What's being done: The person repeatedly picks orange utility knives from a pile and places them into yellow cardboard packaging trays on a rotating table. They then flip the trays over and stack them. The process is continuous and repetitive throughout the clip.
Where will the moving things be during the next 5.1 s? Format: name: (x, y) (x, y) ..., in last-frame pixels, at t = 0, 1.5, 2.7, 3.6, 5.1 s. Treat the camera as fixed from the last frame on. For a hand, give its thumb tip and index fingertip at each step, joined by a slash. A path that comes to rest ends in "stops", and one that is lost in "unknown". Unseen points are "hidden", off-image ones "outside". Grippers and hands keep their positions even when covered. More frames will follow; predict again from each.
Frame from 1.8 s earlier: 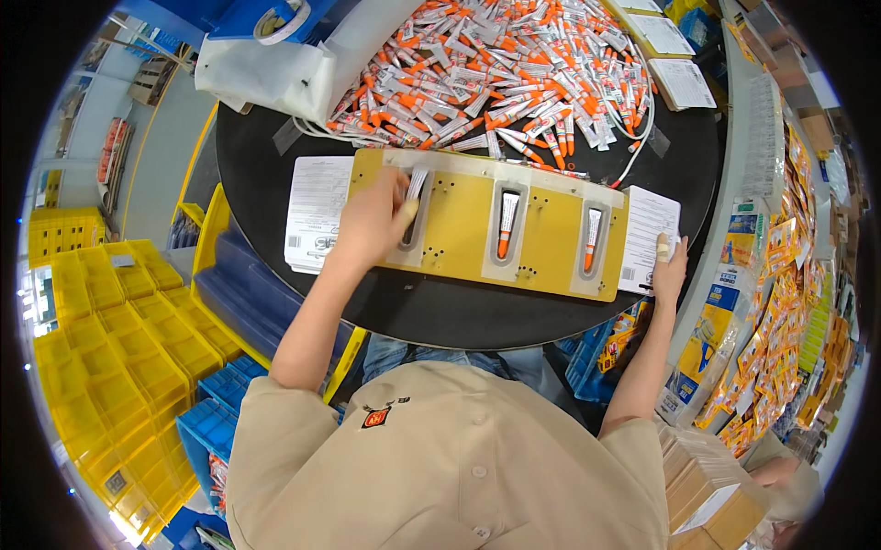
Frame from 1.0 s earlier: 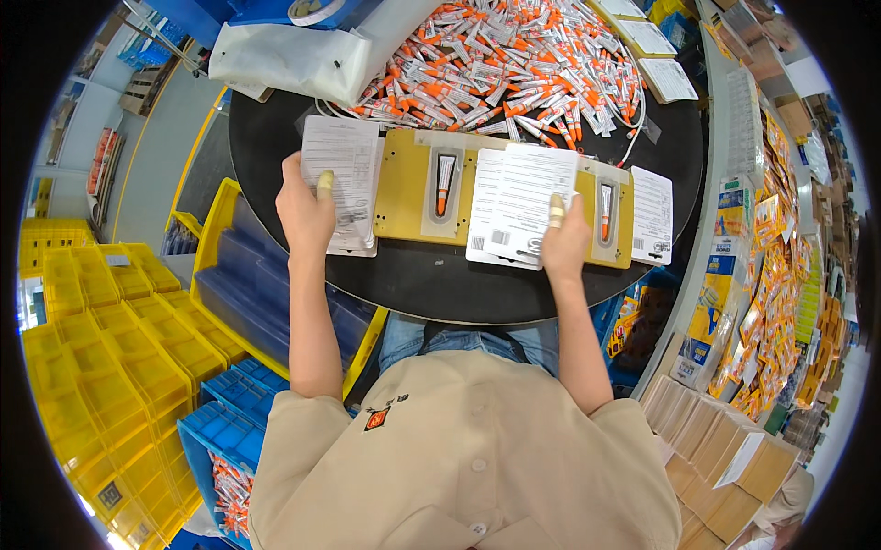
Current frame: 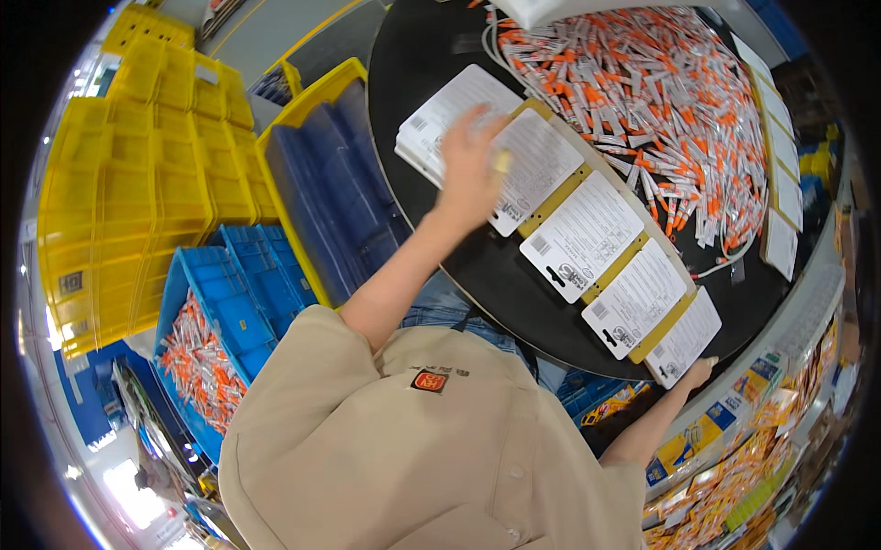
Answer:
round black turntable: (592, 179) (598, 171) (610, 189) stops
yellow three-slot tray: (774, 137) (591, 260) stops
yellow three-slot tray: hidden (788, 183) (795, 209) stops
stack of clear plastic blisters: hidden (329, 148) (662, 318) (626, 253) hidden
left hand: (500, 162)/(504, 126) (332, 145)/(324, 132) (659, 332)/(668, 306) (630, 274)/(621, 239) (597, 130)/(586, 112)
right hand: (714, 356)/(698, 362) (621, 364)/(659, 369) (727, 264)/(731, 263) (680, 257)/(690, 255) (615, 305)/(612, 274)

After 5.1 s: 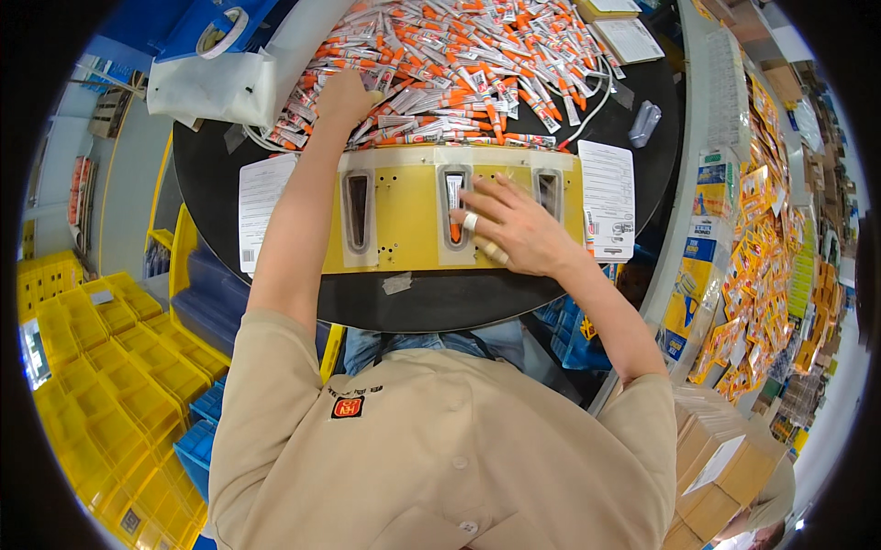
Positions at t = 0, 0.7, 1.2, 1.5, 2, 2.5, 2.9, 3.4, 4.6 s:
stack of clear plastic blisters: hidden (377, 180) (257, 219) (214, 238) (275, 231) (333, 226) (351, 222) hidden (420, 221)
orange-capped tube: (584, 242) (584, 206) (548, 193) (580, 194) (570, 205) (550, 220) (550, 220) hidden hidden
white printed backing card: (264, 209) (264, 209) (273, 208) (271, 210) (325, 218) (330, 229) (336, 227) (327, 226) (327, 226)
white printed backing card: hidden hidden hidden hidden hidden (606, 198) (613, 195) (664, 203) (417, 223)
left hand: (375, 95)/(357, 88) (398, 190)/(380, 171) (262, 215)/(238, 207) (236, 227)/(224, 216) (513, 236)/(533, 189) (340, 252)/(333, 177) (361, 226)/(356, 169) (556, 232)/(564, 185) (413, 255)/(434, 182)
right hand: (487, 232)/(457, 212) (585, 193)/(593, 167) (554, 177)/(552, 155) (596, 176)/(597, 148) (580, 208)/(599, 203) (583, 198)/(580, 177) (623, 192)/(635, 188) (678, 221)/(686, 216) (532, 246)/(541, 206)

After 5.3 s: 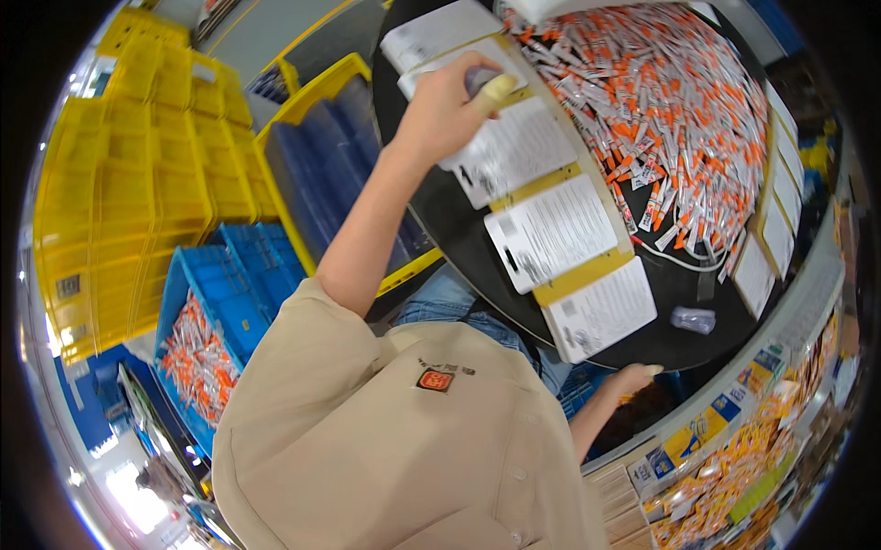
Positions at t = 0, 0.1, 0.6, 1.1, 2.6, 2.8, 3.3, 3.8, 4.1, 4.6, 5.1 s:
yellow three-slot tray: hidden hidden (765, 92) (773, 119) (777, 146) stops
yellow three-slot tray: (520, 172) (511, 138) (446, 12) hidden hidden hidden hidden hidden hidden hidden hidden
yellow three-slot tray: (779, 179) (782, 215) (687, 279) (596, 238) (577, 223) stops
stack of clear plastic blisters: (482, 82) (522, 131) (505, 283) (411, 134) (660, 284) (642, 266) (598, 229) (570, 176) (541, 161) (541, 155) (541, 148)
orange-capped tube: hidden hidden hidden hidden hidden (731, 223) (659, 288) stops
orange-capped tube: hidden hidden hidden hidden hidden hidden hidden (625, 224) (616, 229) (600, 237) (602, 237)
left hand: (511, 88)/(499, 76) (550, 140)/(537, 131) (521, 295)/(510, 284) (423, 108)/(419, 102) (662, 300)/(659, 266) (654, 286)/(646, 252) (618, 240)/(607, 210) (573, 195)/(584, 172) (553, 180)/(545, 151) (562, 88)/(549, 80) (543, 161)/(542, 137)
right hand: (658, 366)/(644, 363) (624, 361)/(606, 354) (700, 349)/(698, 360) (612, 350)/(622, 362) (696, 201)/(719, 205) (734, 221)/(742, 205) (694, 201)/(705, 208) (610, 212)/(636, 203) (607, 220)/(624, 208) (614, 228)/(622, 210) (706, 319)/(715, 329)

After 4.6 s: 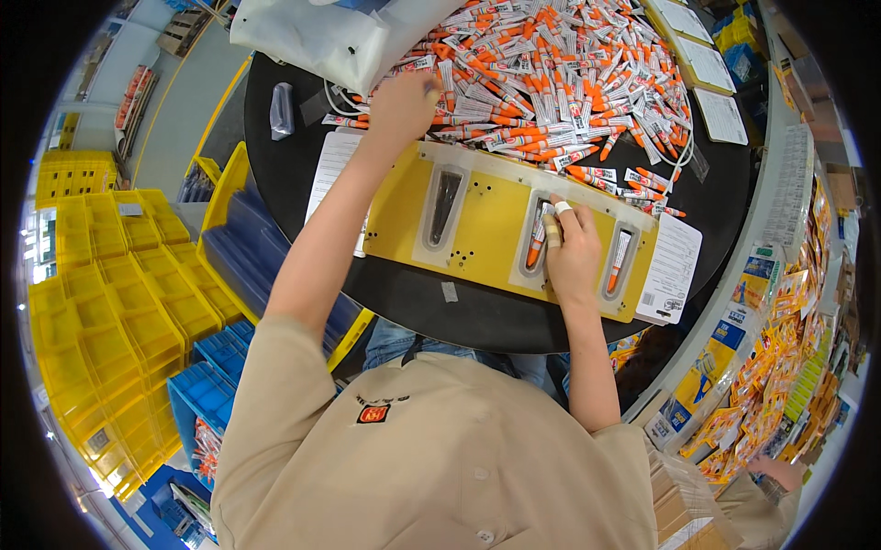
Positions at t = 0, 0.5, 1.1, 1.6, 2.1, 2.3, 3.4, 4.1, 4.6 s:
yellow three-slot tray: (691, 44) (691, 44) (691, 44) (691, 44) (693, 45) (699, 53) (534, 220) (516, 225) (516, 225)
yellow three-slot tray: hidden hidden hidden hidden hidden hidden (697, 43) (713, 64) (713, 64)
stack of clear plastic blisters: (449, 174) (446, 168) (432, 197) (329, 189) (431, 222) (408, 197) (347, 231) (326, 238) (620, 259)
orange-capped tube: hidden (448, 180) (453, 194) (443, 199) hidden hidden hidden hidden hidden
white printed backing card: hidden hidden hidden hidden hidden hidden (448, 217) (431, 201) hidden
white printed backing card: hidden hidden hidden hidden hidden hidden (543, 227) (452, 214) hidden
white printed backing card: hidden hidden hidden hidden hidden hidden (621, 250) (461, 241) hidden
white printed backing card: (670, 268) (674, 268) (559, 264) (503, 246) (503, 246) (503, 246) hidden hidden hidden
white printed backing card: (335, 186) (335, 186) (335, 186) (345, 185) (421, 219) (404, 204) hidden hidden hidden
left hand: (447, 93)/(432, 89) (452, 181)/(443, 156) (446, 214)/(452, 151) (334, 183)/(310, 161) (415, 245)/(427, 188) (404, 216)/(431, 166) (353, 217)/(349, 214) (346, 219)/(343, 204) (612, 277)/(619, 251)
right hand: (551, 218)/(553, 197) (682, 259)/(695, 262) (621, 254)/(633, 251) (611, 266)/(629, 241) (715, 252)/(709, 270) (708, 271)/(696, 282) (596, 328)/(597, 328) (459, 280)/(446, 253) (776, 289)/(768, 284)

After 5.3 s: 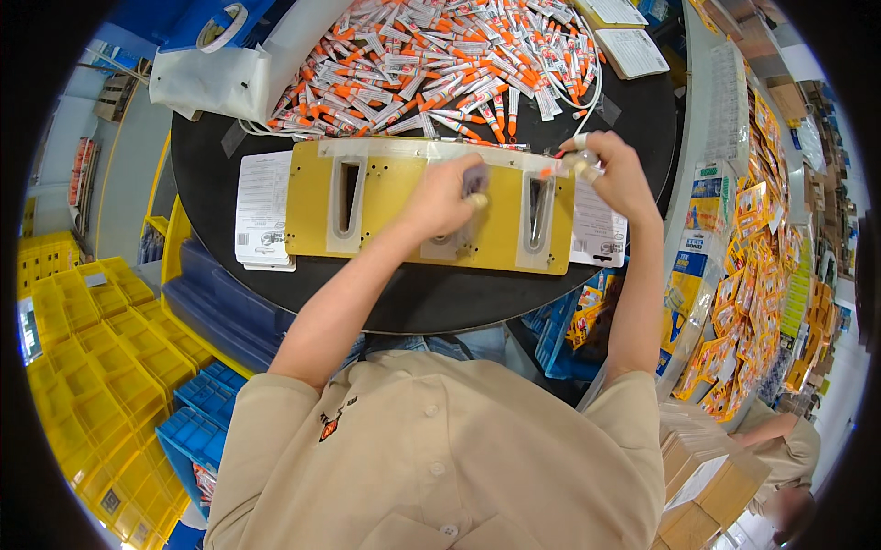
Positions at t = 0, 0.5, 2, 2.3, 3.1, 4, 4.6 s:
yellow three-slot tray: (429, 206) (429, 206) (429, 206) (429, 206) (429, 206) (286, 193) hidden
yellow three-slot tray: (608, 11) (608, 11) (608, 11) (608, 11) (608, 11) (618, 76) (472, 204)
stack of clear plastic blisters: (472, 183) (447, 183) (341, 132) (316, 195) (325, 221) (277, 146) (286, 269)
orange-capped tube: (564, 166) hidden (545, 211) hidden hidden hidden hidden
orange-capped tube: hidden (514, 102) (446, 202) hidden hidden hidden hidden
orange-capped tube: hidden hidden (354, 116) (354, 194) hidden hidden hidden
white printed backing card: hidden (598, 211) (607, 209) (466, 208) (418, 214) (418, 214) hidden
white printed backing card: hidden hidden hidden (492, 203) (509, 223) (299, 227) hidden
white printed backing card: (263, 208) (263, 208) (263, 208) (263, 208) (321, 207) (206, 140) hidden
left hand: (486, 206)/(485, 177) (464, 192)/(432, 170) (350, 133)/(341, 121) (328, 197)/(312, 182) (335, 231)/(327, 176) (291, 151)/(285, 115) (283, 244)/(288, 245)
right hand: (571, 167)/(568, 148) (501, 95)/(523, 104) (629, 207)/(644, 195) (546, 200)/(559, 193) (529, 213)/(538, 183) (499, 313)/(490, 320) (583, 265)/(575, 267)

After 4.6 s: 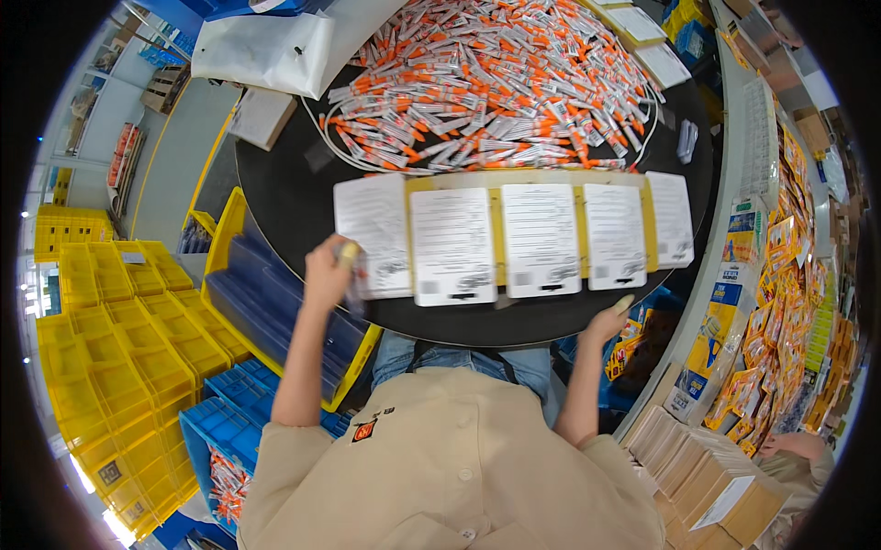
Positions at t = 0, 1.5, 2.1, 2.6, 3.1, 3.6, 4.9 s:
yellow three-slot tray: (530, 231) (485, 229) stops
yellow three-slot tray: (626, 22) (642, 40) stops
stack of clear plastic blisters: (352, 272) (586, 233) (537, 212) (490, 209) (423, 201) (388, 178) (288, 195)
orange-capped tube: hidden hidden hidden hidden hidden (385, 149) (419, 215)
left hand: (353, 247)/(356, 249) (592, 248)/(578, 227) (552, 234)/(539, 217) (516, 223)/(477, 197) (442, 210)/(419, 191) (413, 183)/(383, 169) (303, 195)/(288, 185)
right hand: (629, 295)/(620, 298) (658, 148)/(658, 140) (599, 265)/(584, 254) (590, 154)/(597, 149) (517, 251)/(504, 223) (650, 237)/(672, 234) (558, 228)/(577, 210)

